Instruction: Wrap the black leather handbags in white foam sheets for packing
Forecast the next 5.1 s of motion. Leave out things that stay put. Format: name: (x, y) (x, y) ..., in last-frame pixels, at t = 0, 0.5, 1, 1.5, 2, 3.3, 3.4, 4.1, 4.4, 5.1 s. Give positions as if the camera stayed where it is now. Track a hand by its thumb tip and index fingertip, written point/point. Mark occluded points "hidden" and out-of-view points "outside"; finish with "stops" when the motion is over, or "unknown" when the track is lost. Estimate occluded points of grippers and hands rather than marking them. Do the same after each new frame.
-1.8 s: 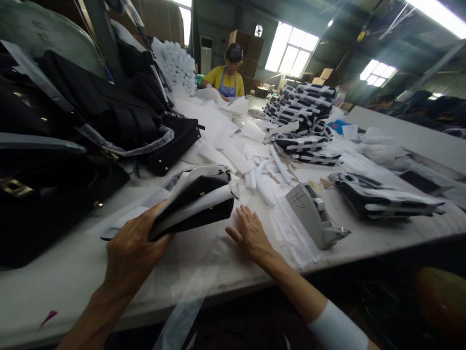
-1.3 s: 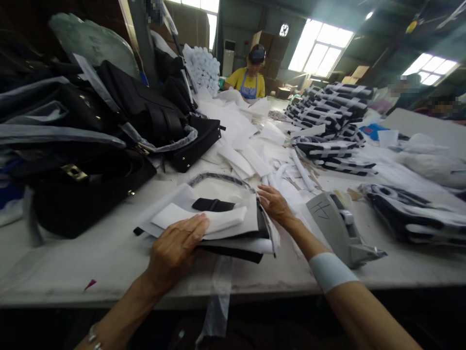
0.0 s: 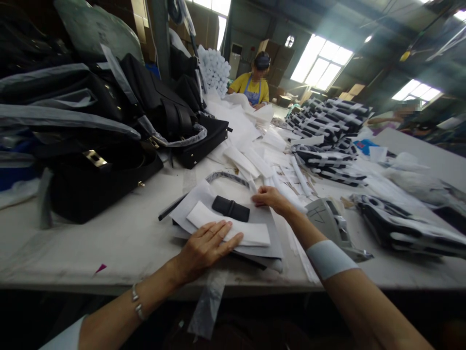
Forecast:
long translucent foam strip: (213, 290) (215, 301) (199, 287) (270, 309) (300, 317) (278, 269) (277, 269) (278, 277) (274, 289) (276, 287)
left hand: (225, 241)/(241, 235) (224, 226)/(242, 220) (222, 218)/(245, 209) (225, 235)/(244, 230) (231, 247)/(248, 238) (246, 244)/(244, 242) (248, 243)/(251, 234) (252, 266)/(262, 249) (254, 261)/(259, 252) (255, 257)/(257, 254)
right hand: (253, 198)/(260, 196) (273, 187)/(273, 186) (204, 280)/(206, 274) (263, 323)/(253, 292) (261, 193)/(267, 202) (261, 252)/(247, 240) (260, 253)/(247, 246) (272, 307)/(260, 296) (269, 308)/(255, 310) (259, 249)/(252, 251)

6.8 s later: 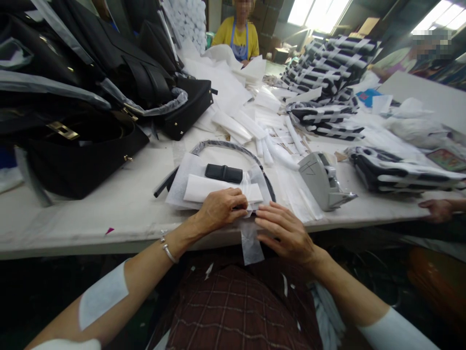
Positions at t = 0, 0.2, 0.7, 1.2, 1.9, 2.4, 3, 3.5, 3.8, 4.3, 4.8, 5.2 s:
long translucent foam strip: (250, 219) (243, 229) (246, 230) (244, 235) (247, 205) (248, 200) (254, 200) (247, 187) (246, 188) (249, 191) (251, 190) (252, 188)
left hand: (246, 212)/(243, 210) (245, 210)/(248, 205) (246, 207)/(252, 194) (245, 204)/(244, 201) (243, 207)/(248, 198) (249, 207)/(251, 188) (246, 201)/(251, 179) (244, 194)/(243, 175) (241, 193)/(241, 175) (246, 207)/(250, 206) (248, 211)/(253, 201) (249, 211)/(255, 201)
right hand: (259, 236)/(253, 223) (257, 245)/(248, 234) (248, 230)/(245, 230) (250, 239)/(247, 242) (256, 206)/(249, 207) (254, 200)/(246, 197) (261, 203)/(252, 197) (251, 190)/(245, 193) (245, 189)/(251, 194) (244, 189)/(248, 193) (242, 183)/(250, 185) (256, 171)/(260, 175)

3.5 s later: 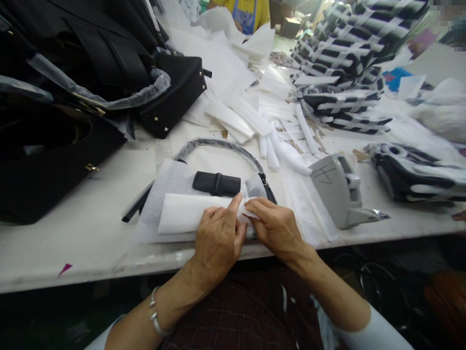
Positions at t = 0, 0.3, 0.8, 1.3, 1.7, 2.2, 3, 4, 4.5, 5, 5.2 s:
long translucent foam strip: (248, 209) (247, 209) (250, 213) (253, 209) (254, 210) (253, 213) (252, 211) (248, 271) (249, 266) (251, 263) (250, 260)
left hand: (243, 220)/(243, 196) (239, 217)/(240, 196) (245, 237)/(251, 236) (249, 240)/(256, 227) (249, 242)/(257, 229) (248, 239)/(257, 229) (243, 238)/(259, 227) (229, 235)/(252, 216) (233, 233)/(253, 226) (240, 242)/(245, 245) (239, 237)/(244, 237)
right hand: (253, 213)/(245, 216) (245, 208)/(252, 216) (245, 207)/(249, 212) (242, 197)/(252, 199) (261, 188)/(265, 190) (375, 191)/(375, 185) (247, 207)/(248, 201) (248, 237)/(250, 240) (255, 262)/(251, 270) (251, 248)/(250, 251) (250, 239)/(251, 244)

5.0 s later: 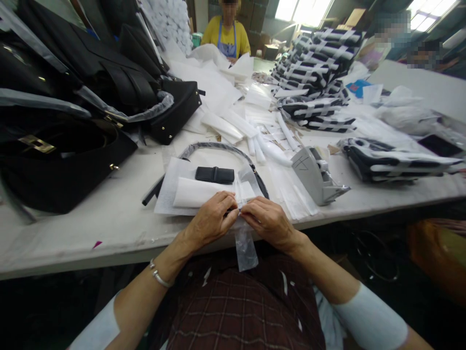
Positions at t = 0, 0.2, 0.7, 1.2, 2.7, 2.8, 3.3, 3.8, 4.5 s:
long translucent foam strip: (244, 224) (244, 224) (243, 228) (244, 218) (237, 188) (238, 188) (246, 192) stops
left hand: (235, 210)/(239, 212) (234, 209)/(238, 209) (237, 211)/(241, 210) (236, 212)/(242, 211) (239, 214)/(242, 200) stops
right hand: (243, 213)/(243, 217) (242, 207)/(243, 213) (253, 227)/(243, 225) (251, 226)/(243, 234) (239, 194)/(244, 197) (239, 194)/(245, 196) (280, 166)/(282, 166) (333, 176)/(331, 183) (336, 207)/(344, 216)

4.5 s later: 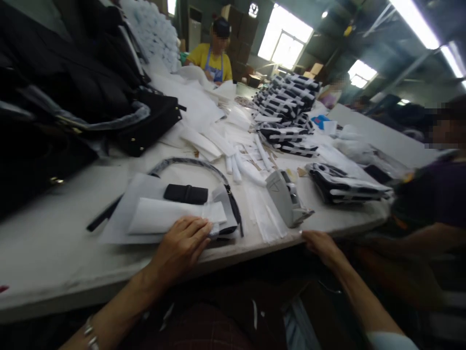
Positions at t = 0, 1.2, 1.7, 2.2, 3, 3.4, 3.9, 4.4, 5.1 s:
black handbag with white foam padding: (179, 211) (177, 212) (176, 212) (174, 212) (180, 211) (186, 209) (188, 209) stops
long translucent foam strip: (216, 219) (207, 209) (207, 212) (209, 206) (211, 204) (217, 204) (218, 203) (217, 202) (223, 201)
left hand: (206, 237)/(213, 228) (203, 237)/(209, 225) (205, 237)/(210, 226) (147, 234)/(160, 213) (137, 228)/(148, 225) (129, 227)/(143, 224) (130, 234)/(147, 225) (134, 233)/(147, 223) (148, 183)/(148, 175)
right hand: (301, 231)/(307, 240) (210, 196)/(208, 180) (204, 195)/(208, 196) (190, 238)/(184, 219) (181, 234)/(179, 211) (174, 233)/(171, 211) (165, 235)/(164, 214) (170, 222)/(165, 210) (161, 237)/(164, 214)

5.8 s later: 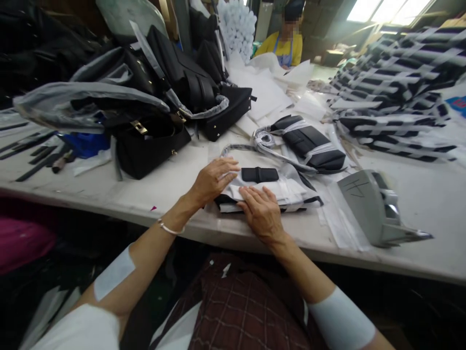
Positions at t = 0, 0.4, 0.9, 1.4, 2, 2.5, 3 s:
black handbag with white foam padding: (261, 190) (260, 189) (259, 190) (260, 188) (260, 182) (253, 186) (254, 183)
left hand: (237, 176)/(240, 171) (236, 207)/(242, 197) (234, 212)/(242, 202) (230, 201)/(243, 192) (233, 189)/(243, 181) (237, 197)/(242, 190) (234, 201)/(240, 194)
right hand: (239, 202)/(238, 190) (249, 208)/(240, 195) (250, 207)/(241, 198) (245, 214)/(245, 187) (247, 193)/(242, 181) (251, 201)/(239, 188) (245, 206)/(237, 193)

